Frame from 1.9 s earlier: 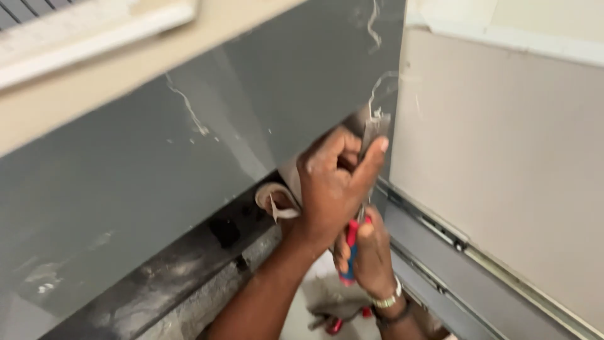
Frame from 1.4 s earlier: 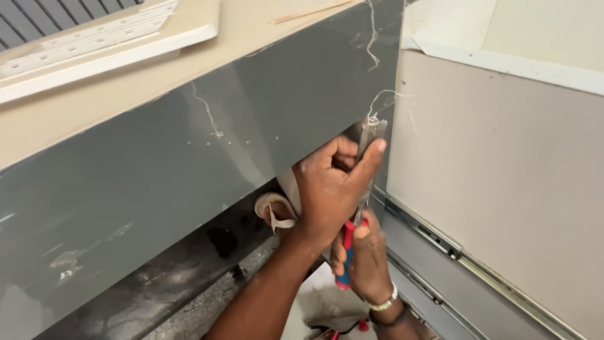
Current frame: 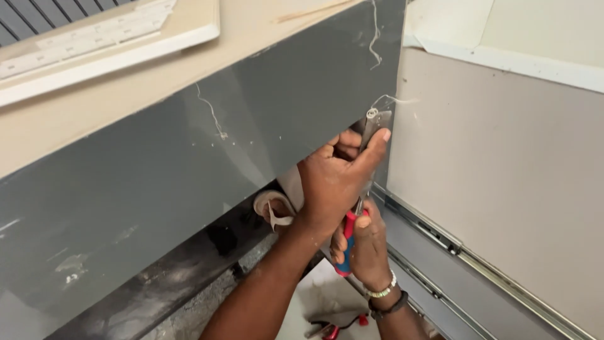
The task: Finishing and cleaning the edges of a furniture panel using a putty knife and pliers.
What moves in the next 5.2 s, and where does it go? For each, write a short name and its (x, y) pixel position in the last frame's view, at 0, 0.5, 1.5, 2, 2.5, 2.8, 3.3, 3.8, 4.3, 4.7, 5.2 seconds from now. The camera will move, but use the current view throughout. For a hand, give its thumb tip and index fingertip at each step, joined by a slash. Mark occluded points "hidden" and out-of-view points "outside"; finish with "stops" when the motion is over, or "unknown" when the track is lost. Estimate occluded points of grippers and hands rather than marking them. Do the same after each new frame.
chisel-like putty knife with red and blue handle: (360, 205) (389, 258) (375, 284) (368, 276) (341, 216) (341, 203) (350, 196) (349, 193) (349, 196) (348, 207) (383, 291)
left hand: (384, 138)/(363, 151) (374, 129)/(376, 130) (369, 100)/(381, 99) (385, 105)/(406, 109) (308, 280)/(322, 254) (305, 275)/(323, 266) (312, 274)/(326, 268) (319, 276)/(332, 277) (321, 276)/(333, 279) (322, 289)/(335, 288) (323, 262)/(320, 248)
right hand: (367, 222)/(345, 216) (397, 283)/(370, 267) (382, 296)/(364, 291) (375, 293)/(358, 288) (353, 237)/(324, 224) (347, 223)/(318, 211) (352, 216)/(325, 207) (352, 217)/(323, 211) (353, 215)/(325, 210) (355, 218)/(327, 216) (383, 303)/(372, 292)

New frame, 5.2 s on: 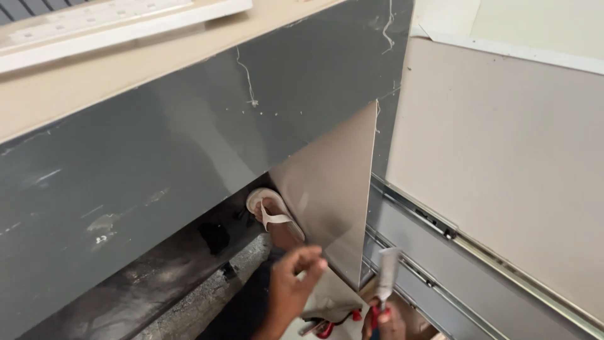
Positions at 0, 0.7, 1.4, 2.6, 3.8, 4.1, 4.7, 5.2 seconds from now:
chisel-like putty knife with red and blue handle: (382, 297) (373, 292) (381, 296) (386, 310) (380, 308) (381, 303) (379, 302) (365, 303)
left hand: (328, 267)/(323, 253) (391, 125)/(377, 118) (388, 153)/(366, 157) (359, 266)/(348, 268) (354, 299)/(346, 299) (353, 272)/(340, 270) (347, 247)/(338, 246) (350, 277)/(345, 275)
right hand: (383, 309)/(371, 299) (376, 306)/(365, 297) (383, 308)/(369, 299) (384, 330)/(373, 315) (378, 328)/(369, 312) (377, 322)/(368, 306) (377, 322)/(366, 307) (360, 312)/(354, 310)

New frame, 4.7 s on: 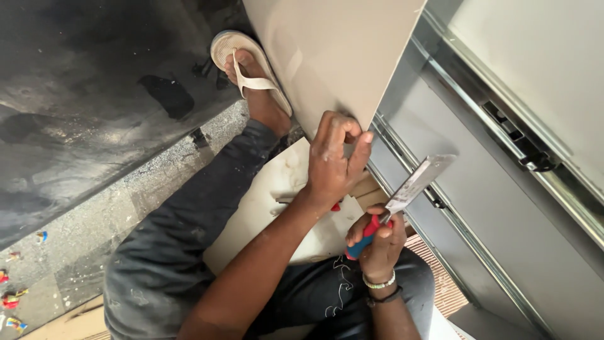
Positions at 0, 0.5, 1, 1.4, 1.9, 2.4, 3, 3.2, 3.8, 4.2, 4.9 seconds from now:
chisel-like putty knife with red and blue handle: (392, 209) (369, 205) (357, 178) (355, 176) (357, 179) (360, 177) (366, 172) (363, 171) (363, 170) (364, 164) (365, 163)
left hand: (371, 134)/(356, 131) (361, 175)/(354, 171) (339, 202)/(337, 189) (339, 201)/(341, 188) (342, 199)/(335, 205) (344, 200)/(337, 205) (342, 198)/(332, 206) (343, 199)/(334, 206) (346, 198)/(338, 205) (347, 197)/(341, 205) (348, 197)/(344, 209)
right hand: (387, 233)/(371, 210) (362, 215)/(352, 211) (384, 177)/(347, 184) (371, 172)/(342, 190) (375, 173)/(346, 194) (380, 171)/(349, 193) (384, 169)/(352, 191) (382, 170)/(351, 192) (381, 168)/(351, 191) (382, 165)/(350, 190) (384, 158)/(352, 187)

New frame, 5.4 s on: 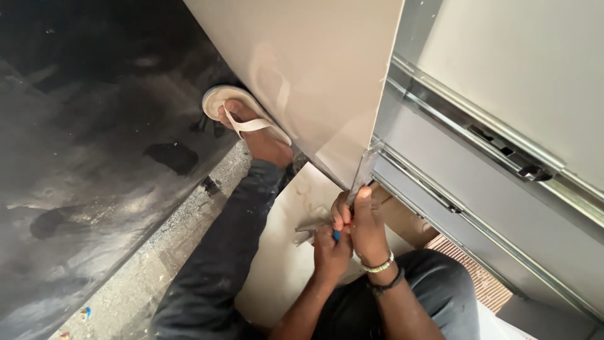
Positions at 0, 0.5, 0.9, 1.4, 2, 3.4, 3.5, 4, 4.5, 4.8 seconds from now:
chisel-like putty knife with red and blue handle: (357, 189) (359, 191) (361, 184) (366, 187) (386, 153) (420, 68) (417, 59) (365, 241) (339, 273) (342, 273)
left hand: (348, 225)/(347, 241) (349, 223)/(347, 231) (351, 224)/(346, 227) (357, 221)/(355, 232) (377, 208)/(376, 238) (394, 178)/(402, 201) (390, 176)/(397, 200) (324, 271)/(313, 252) (366, 194)/(341, 201) (368, 186)/(345, 193)
right hand: (368, 189)/(346, 222) (373, 187)/(350, 219) (376, 182)/(351, 218) (381, 180)/(356, 216) (413, 146)/(377, 204) (460, 59)/(383, 152) (459, 56)/(379, 150) (361, 233)/(356, 258) (319, 253)/(318, 258) (321, 250)/(319, 256)

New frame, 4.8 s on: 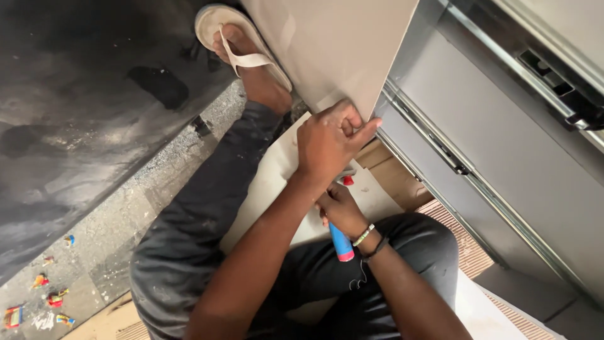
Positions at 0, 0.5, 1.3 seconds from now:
chisel-like putty knife with red and blue handle: (333, 217) (333, 213) (339, 206)
left hand: (379, 122)/(353, 128) (373, 131)/(354, 137) (372, 145)/(358, 143)
right hand: (315, 192)/(313, 198) (321, 190)/(315, 193) (323, 187)/(322, 188)

